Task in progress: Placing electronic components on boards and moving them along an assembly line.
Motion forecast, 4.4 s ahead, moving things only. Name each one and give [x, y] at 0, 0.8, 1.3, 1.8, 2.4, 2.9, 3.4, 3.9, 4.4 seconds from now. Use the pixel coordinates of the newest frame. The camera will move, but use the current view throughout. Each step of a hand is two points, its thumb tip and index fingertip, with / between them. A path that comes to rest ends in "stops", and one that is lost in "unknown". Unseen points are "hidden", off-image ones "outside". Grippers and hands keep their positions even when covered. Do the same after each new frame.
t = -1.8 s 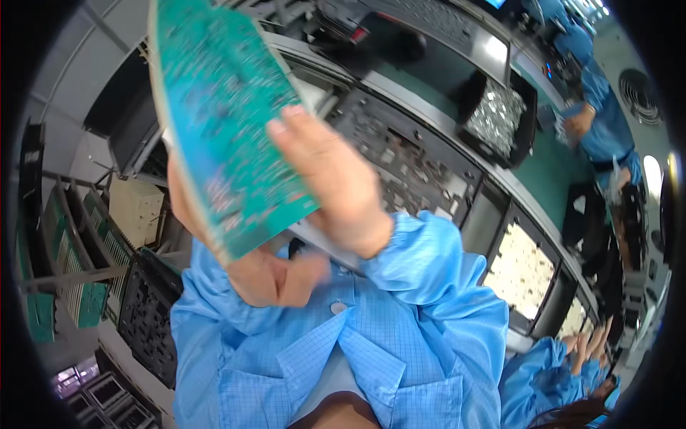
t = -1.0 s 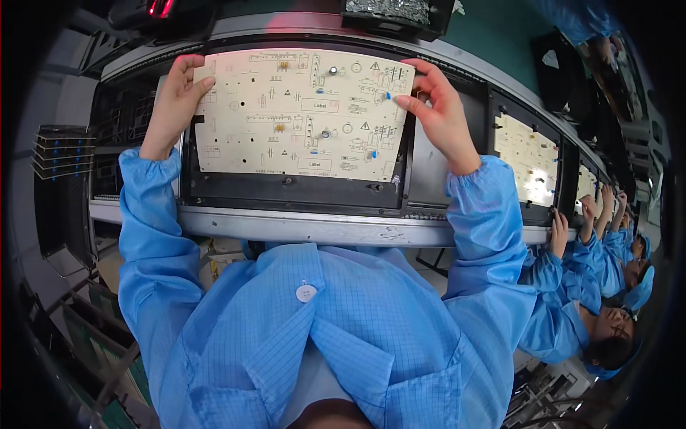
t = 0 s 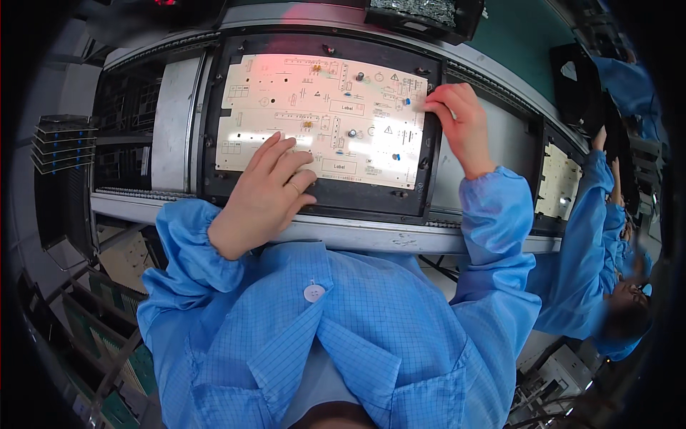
left hand: [307, 200]/[310, 177] [267, 170]/[286, 153] [216, 181]/[217, 169] [217, 159]/[222, 129] [223, 151]/[229, 138] [219, 94]/[225, 85] [253, 59]/[248, 40] [248, 57]/[255, 52] [201, 87]/[215, 62]
right hand: [430, 104]/[428, 96] [416, 163]/[421, 153] [396, 203]/[403, 190] [426, 188]/[430, 173] [451, 154]/[447, 138] [435, 84]/[434, 70] [434, 80]/[441, 74] [344, 60]/[337, 53] outside

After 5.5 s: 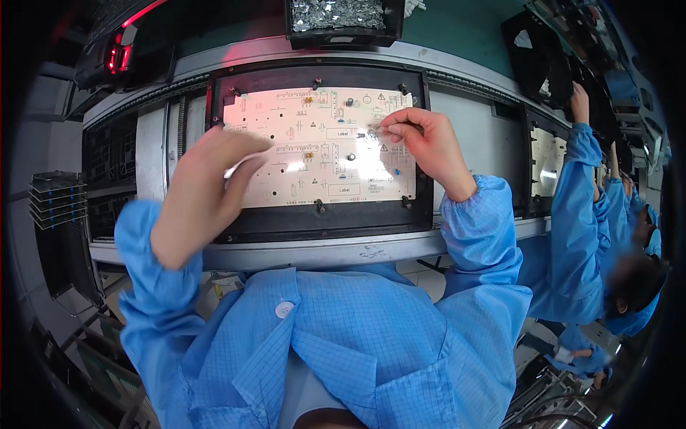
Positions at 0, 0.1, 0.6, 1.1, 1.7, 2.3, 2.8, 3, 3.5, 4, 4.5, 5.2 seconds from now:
left hand: [250, 158]/[259, 144] [306, 138]/[310, 126] [358, 120]/[360, 118] [370, 95]/[368, 94] [371, 92]/[363, 91] [383, 96]/[371, 91] [357, 126]/[353, 120] [343, 124]/[349, 121] [349, 101]/[353, 96] [377, 93]/[377, 89] [382, 97]/[380, 92] [383, 97]/[380, 94]
right hand: [393, 127]/[383, 124] [397, 135]/[386, 131] [429, 119]/[420, 121] [448, 118]/[441, 121] [451, 118]/[443, 120] [448, 112]/[441, 109] [411, 100]/[407, 96] [400, 97]/[400, 87] [402, 96]/[408, 79] [385, 129]/[385, 123] [447, 111]/[443, 104] [434, 106]/[432, 104]

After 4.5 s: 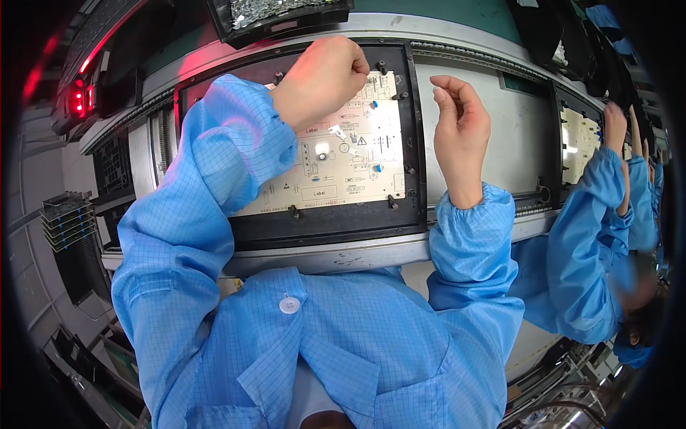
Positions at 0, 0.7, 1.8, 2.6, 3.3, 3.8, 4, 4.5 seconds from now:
cream circuit board with green underside: [307, 142] [307, 142] [307, 142] [399, 128] [472, 137] [513, 145] [529, 149] [529, 149]
black board carrier tray: [304, 146] [304, 146] [322, 138] [396, 133] hidden hidden hidden [530, 148]
black board carrier tray: hidden hidden hidden hidden [204, 370] [225, 379] [202, 381] [255, 166]
left hand: [358, 79]/[357, 73] [361, 78]/[358, 75] [254, 99]/[283, 68] [259, 137]/[280, 124] [219, 409]/[227, 416] [238, 406]/[246, 402] [221, 422]/[217, 414] [150, 227]/[159, 215]
right hand: [440, 89]/[435, 80] [424, 84]/[423, 81] [412, 78]/[406, 59] [257, 420]/[230, 420] [200, 345]/[193, 337] [218, 352]/[207, 348] [209, 354]/[188, 336] [376, 198]/[389, 155]

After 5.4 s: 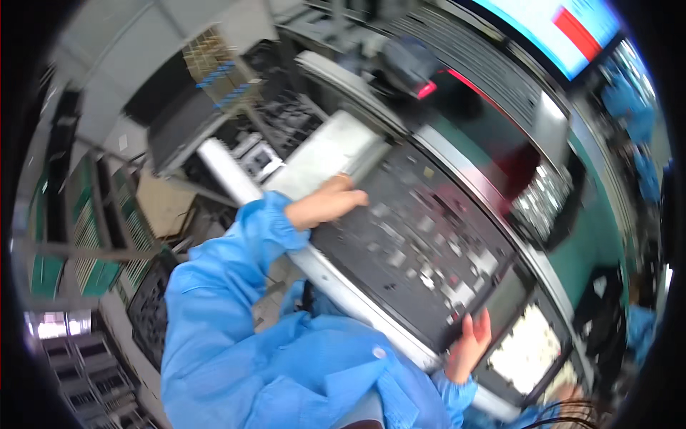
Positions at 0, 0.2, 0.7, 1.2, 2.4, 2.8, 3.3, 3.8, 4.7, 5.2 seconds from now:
cream circuit board with green underside: hidden hidden hidden [374, 208] [429, 248] [433, 255] stops
black board carrier tray: [413, 241] [439, 257] stops
left hand: [361, 190]/[349, 178] [263, 99]/[226, 87] [211, 72]/[204, 61] [263, 277]/[177, 203] [398, 182]/[415, 166] [404, 244]/[434, 223] [359, 245]/[376, 236] [369, 249]/[375, 241] [408, 191]/[415, 174] [409, 192]/[417, 186]
right hand: [469, 318]/[482, 309] [498, 325]/[509, 316] [441, 306]/[462, 283] [373, 300]/[408, 265] [501, 280]/[513, 264] [504, 294]/[510, 281] [521, 283]/[527, 272] [505, 279]/[513, 271] [501, 259]/[506, 252] [479, 231]/[477, 224]

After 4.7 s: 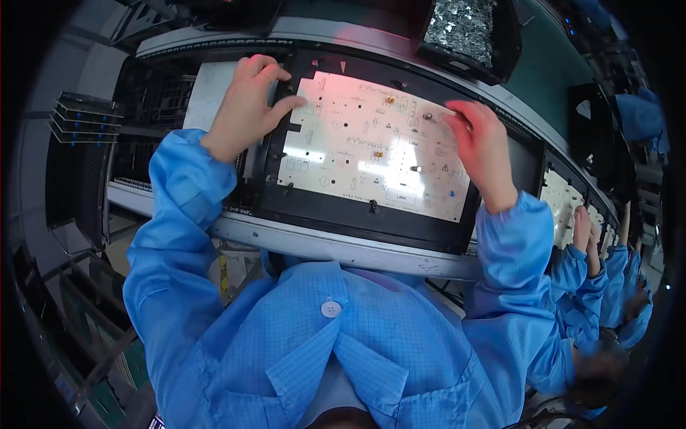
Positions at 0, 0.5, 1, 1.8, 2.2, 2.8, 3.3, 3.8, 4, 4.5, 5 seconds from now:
black board carrier tray: [374, 148] [374, 148] [374, 148] [374, 148] [377, 149] [408, 158] stops
bunch of small silver metal terminals: hidden hidden [430, 25] [437, 91] [437, 145] [439, 147] stops
left hand: [292, 96]/[288, 74] [297, 97]/[300, 85] [320, 70]/[322, 62] [263, 147]/[258, 120] [261, 149]/[258, 127] [423, 143]/[428, 136] [451, 117]/[448, 116] [444, 112]/[438, 110] [444, 111]/[438, 111] [452, 113]/[448, 108] [425, 144]/[425, 138]
right hand: [456, 116]/[458, 104] [411, 94]/[402, 87] [435, 27]/[438, 18] [440, 83]/[438, 81] [445, 137]/[441, 130] [474, 158]/[472, 156] [496, 138]/[496, 136] [502, 139]/[501, 137] [500, 137]/[499, 134] [477, 129]/[477, 123] [469, 124]/[482, 110]

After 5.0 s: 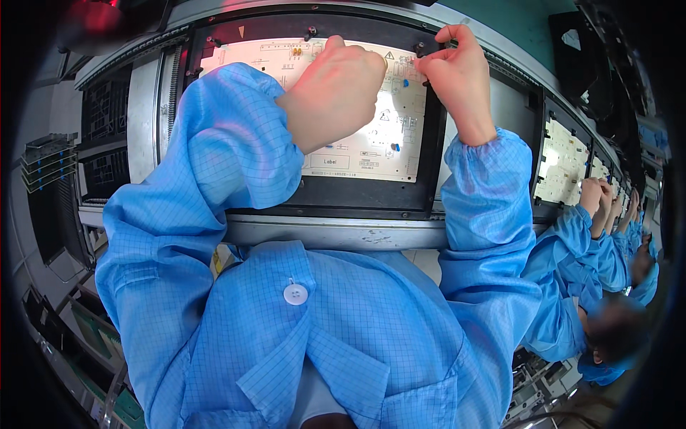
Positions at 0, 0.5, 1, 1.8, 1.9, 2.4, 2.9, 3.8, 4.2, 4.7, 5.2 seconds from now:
left hand: [364, 91]/[362, 84] [379, 50]/[381, 44] [393, 53]/[391, 48] [409, 59]/[402, 57] [409, 59]/[400, 55] [357, 92]/[361, 86] [341, 85]/[345, 80] [406, 120]/[405, 118] [410, 120]/[407, 114] [420, 129]/[417, 126] [358, 98]/[372, 84]
right hand: [423, 59]/[439, 39] [397, 111]/[393, 102] [427, 99]/[423, 92] [454, 73]/[449, 67] [447, 67]/[442, 63] [435, 61]/[445, 52] [443, 78]/[446, 69] [447, 113]/[449, 110] [443, 118]/[441, 115] [438, 124]/[441, 108] [452, 95]/[453, 80]

